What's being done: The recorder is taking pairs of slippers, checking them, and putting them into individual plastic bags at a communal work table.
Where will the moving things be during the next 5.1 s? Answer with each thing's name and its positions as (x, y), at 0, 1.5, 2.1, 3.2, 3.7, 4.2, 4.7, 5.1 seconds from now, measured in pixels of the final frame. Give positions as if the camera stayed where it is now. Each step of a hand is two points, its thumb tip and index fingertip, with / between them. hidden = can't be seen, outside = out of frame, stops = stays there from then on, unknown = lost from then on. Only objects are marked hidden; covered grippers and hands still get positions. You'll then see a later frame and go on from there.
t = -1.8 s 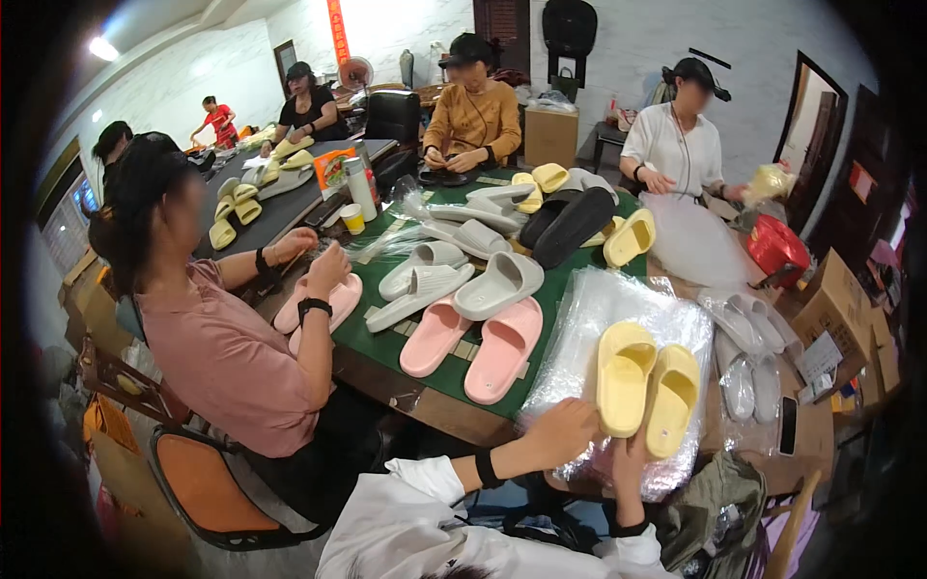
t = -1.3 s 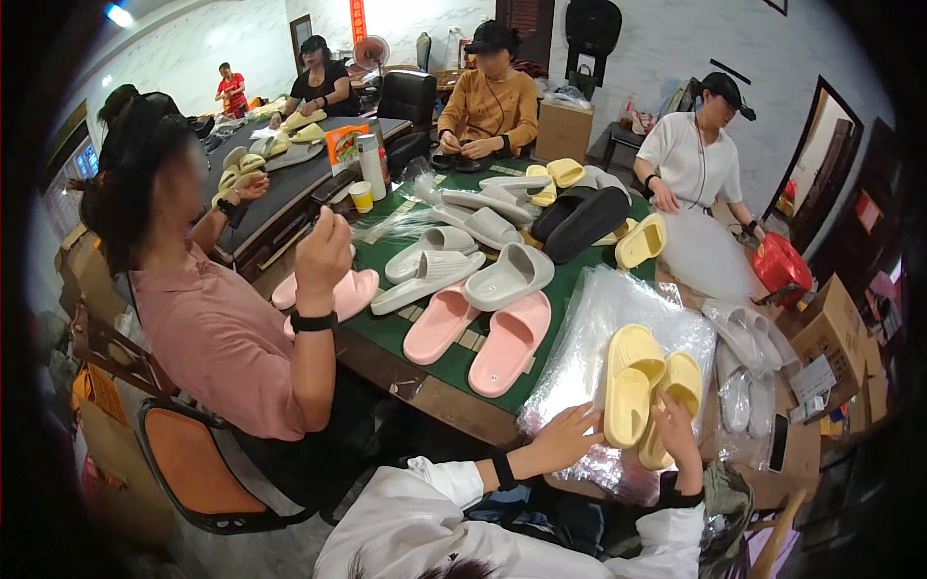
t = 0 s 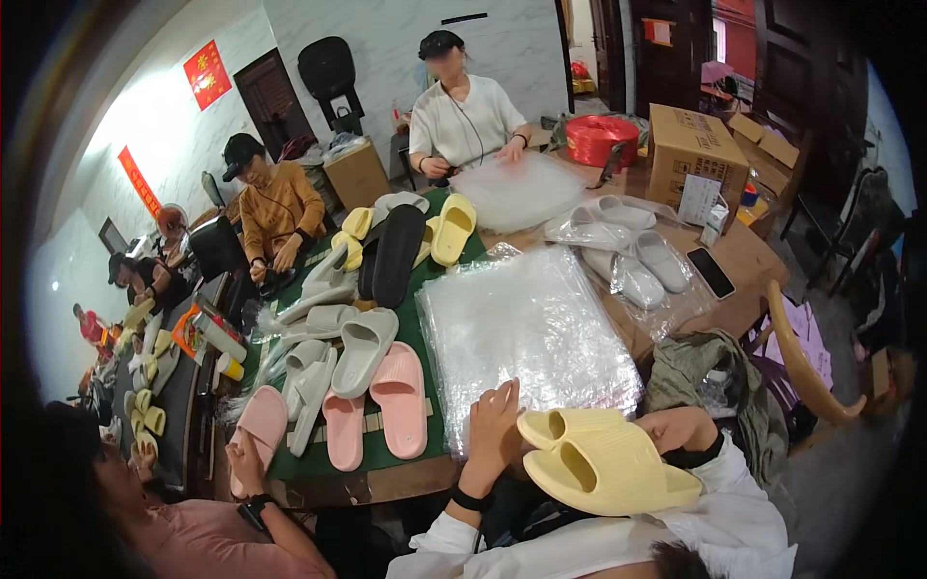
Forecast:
pair of yellow slippers: (601, 463) (576, 473) (576, 476) (577, 475) (580, 410) (581, 388) (574, 344) (560, 358)
clear plastic bag: (527, 342) (527, 343) (526, 344) (527, 341) (524, 344) (526, 348) (551, 343) (559, 367)
left hand: (530, 419)/(518, 385) (523, 438)/(522, 411) (503, 406)/(497, 406) (494, 413)/(498, 393) (499, 392)/(497, 372) (548, 410)/(562, 379) (582, 444)/(605, 413) (505, 393)/(468, 376)
right hand: (644, 461)/(610, 457) (608, 471)/(578, 468) (617, 473)/(581, 471) (617, 474)/(583, 470) (591, 431)/(581, 413) (574, 418)/(584, 403) (572, 392)/(572, 374) (566, 394)/(556, 381)

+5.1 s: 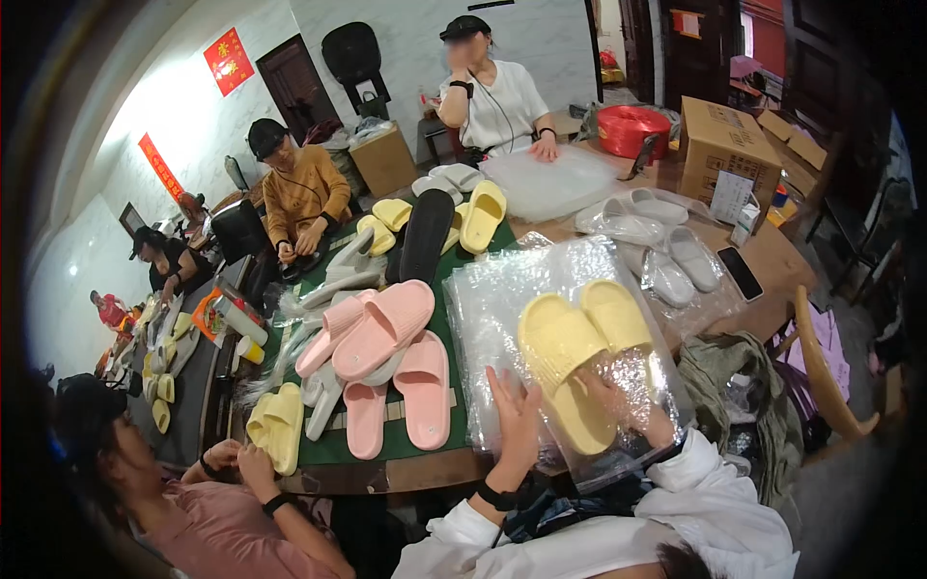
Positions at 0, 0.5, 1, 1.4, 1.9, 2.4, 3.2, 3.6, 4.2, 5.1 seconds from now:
pair of yellow slippers: (588, 353) (580, 359) (567, 359) (564, 359) (564, 342) (560, 342) (559, 334) stops
clear plastic bag: (587, 362) (578, 364) (563, 355) (561, 354) (560, 351) (559, 353) (558, 349) stops
left hand: (532, 387)/(495, 368) (552, 394)/(565, 387) (519, 389)/(544, 376) (527, 390)/(550, 379) (532, 389)/(550, 381) (529, 390)/(549, 381) (530, 389)/(551, 381) (531, 390)/(548, 383) (536, 392)/(548, 387) (560, 403)/(551, 382)
right hand: (592, 390)/(582, 376) (570, 394)/(569, 365) (607, 401)/(609, 361) (594, 436)/(583, 388) (605, 384)/(615, 355) (565, 414)/(577, 410) (563, 412)/(572, 408) (562, 408)/(567, 397) (567, 409)/(573, 393) (569, 411)/(581, 374)

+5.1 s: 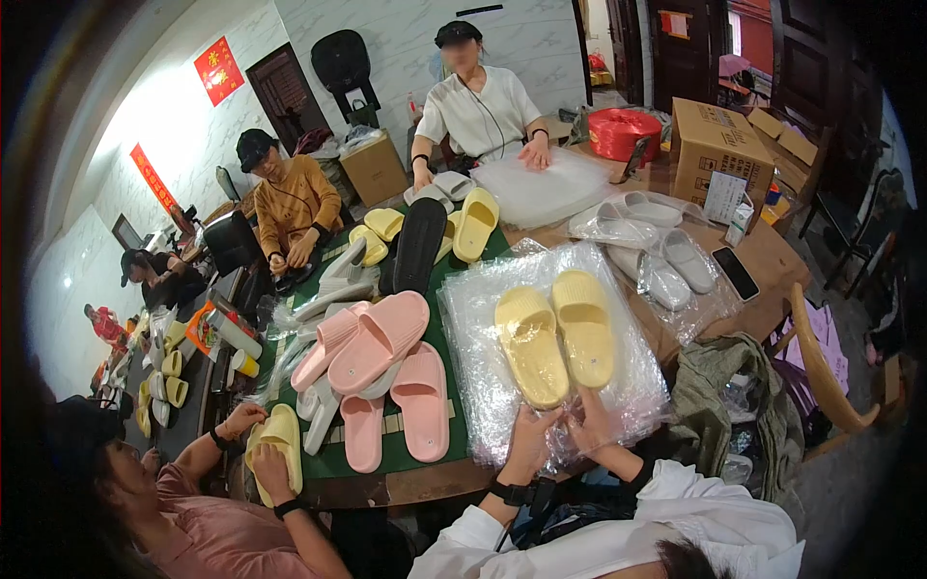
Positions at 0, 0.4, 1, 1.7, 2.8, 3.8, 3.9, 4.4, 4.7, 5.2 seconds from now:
pair of yellow slippers: (558, 337) (556, 337) (556, 338) (582, 345) (638, 227) stops
pair of pink slippers: (362, 342) (362, 342) (362, 342) (362, 342) (362, 342) (362, 342) (362, 342) (351, 351) (368, 339) (336, 347)
clear plastic bag: (558, 353) (558, 353) (559, 352) (593, 360) (652, 243) stops
left hand: (559, 410)/(549, 390) (556, 411)/(548, 393) (559, 406)/(551, 389) (609, 441)/(606, 411) (568, 423)/(564, 398) (543, 402)/(527, 380) (512, 383)/(495, 361) (419, 330)/(388, 309) (403, 336)/(363, 309) (330, 337)/(292, 328)
right hand: (568, 418)/(578, 380) (564, 413)/(577, 377) (566, 473)/(561, 489) (597, 389)/(590, 392) (687, 260)/(681, 255) (557, 413)/(566, 384) (555, 416)/(566, 385) (556, 417)/(569, 385) (552, 420)/(564, 386) (544, 423)/(558, 390)

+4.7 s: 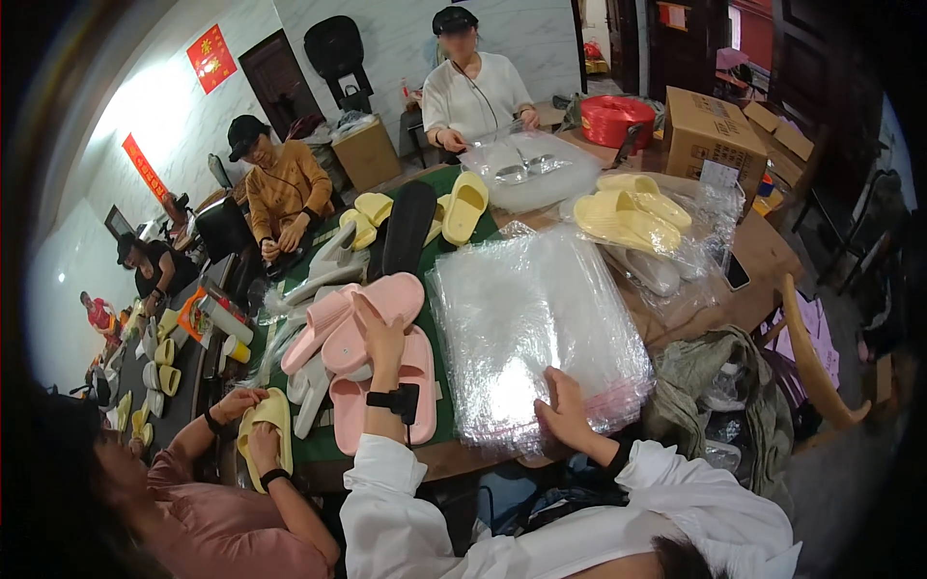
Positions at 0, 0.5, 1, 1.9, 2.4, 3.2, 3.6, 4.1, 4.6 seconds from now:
pair of pink slippers: (356, 323) (324, 331) (339, 326) (522, 313) (540, 343) (550, 332) (551, 331) (548, 327) (545, 322)
left hand: (391, 319)/(351, 292) (318, 321)/(281, 312) (328, 309)/(326, 310) (492, 314)/(489, 303) (530, 406)/(534, 390) (559, 410)/(559, 379) (541, 400)/(546, 375) (539, 415)/(533, 404) (544, 417)/(543, 398)
right hand: (538, 404)/(551, 370) (531, 407)/(544, 374) (536, 404)/(549, 374) (536, 407)/(545, 376) (537, 410)/(539, 392) (570, 380)/(551, 385) (571, 385)/(559, 398) (544, 352)/(541, 331) (522, 344)/(522, 326)

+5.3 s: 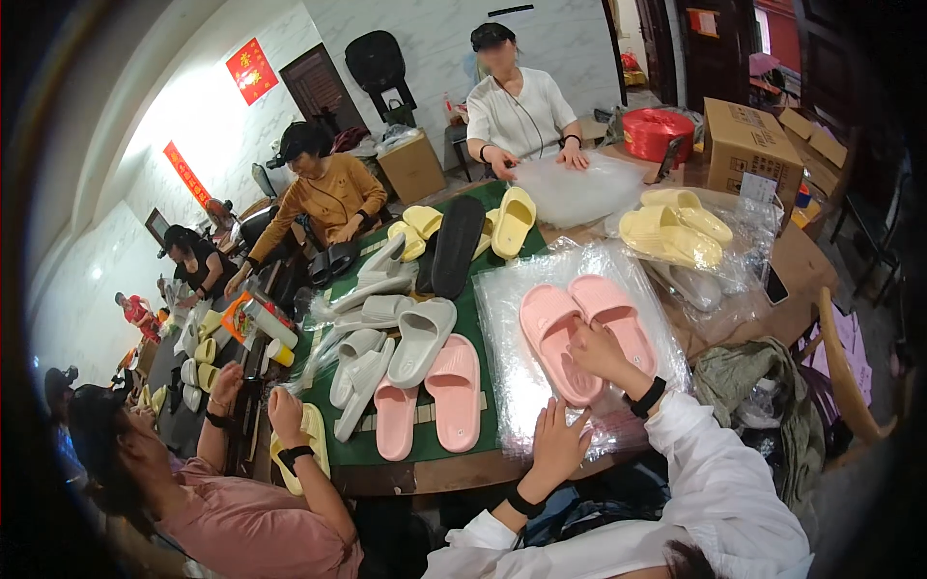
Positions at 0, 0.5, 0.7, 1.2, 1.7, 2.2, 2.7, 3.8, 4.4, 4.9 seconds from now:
pair of pink slippers: (587, 337) (600, 317) (595, 343) (652, 392) (639, 431) (621, 455) (621, 409) (615, 346) (598, 336) (591, 349)
clear plastic bag: (578, 345) (575, 350) (567, 346) (565, 347) (564, 346) (567, 340) (566, 342) (597, 349) (595, 346) (589, 350)
left hand: (590, 433)/(588, 411) (594, 431)/(590, 409) (592, 429)/(583, 399) (582, 409)/(570, 374) (556, 393)/(557, 367) (556, 392)/(554, 374) (543, 385)/(541, 370) (617, 422)/(618, 394) (581, 407)/(560, 374) (599, 416)/(562, 377)
right hand: (568, 351)/(578, 319) (602, 364)/(618, 322) (624, 388)/(627, 337) (682, 398)/(664, 378) (671, 425)/(642, 402) (679, 457)/(646, 435) (655, 437)/(642, 398) (624, 392)/(626, 351) (583, 365)/(593, 325) (629, 422)/(628, 372)

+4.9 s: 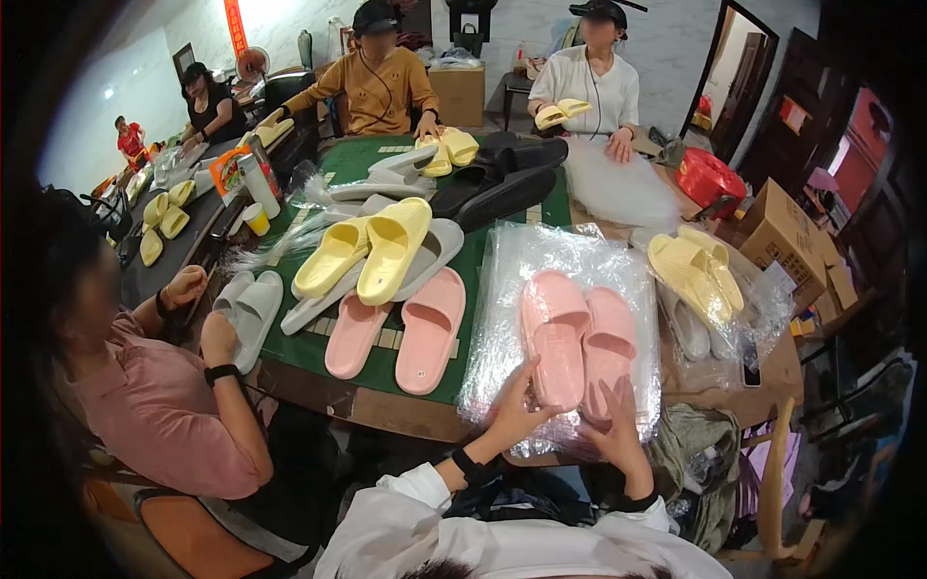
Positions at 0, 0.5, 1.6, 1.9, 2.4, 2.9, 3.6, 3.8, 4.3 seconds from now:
pair of pink slippers: (579, 343) (577, 329) (578, 318) stops
left hand: (559, 410)/(538, 357) (549, 397)/(530, 357) (542, 397)/(532, 361) (538, 399)/(539, 368) (542, 396)/(545, 388) (544, 396)/(546, 388) (543, 396)/(547, 387) (545, 397)/(548, 390) (551, 395)/(554, 383)
right hand: (583, 428)/(603, 381) (601, 399)/(616, 372) (558, 411)/(562, 387) (554, 412)/(562, 381) (555, 413)/(565, 380) (553, 412)/(565, 380) (554, 413)/(565, 379) (554, 417)/(560, 401) (552, 438)/(525, 442)

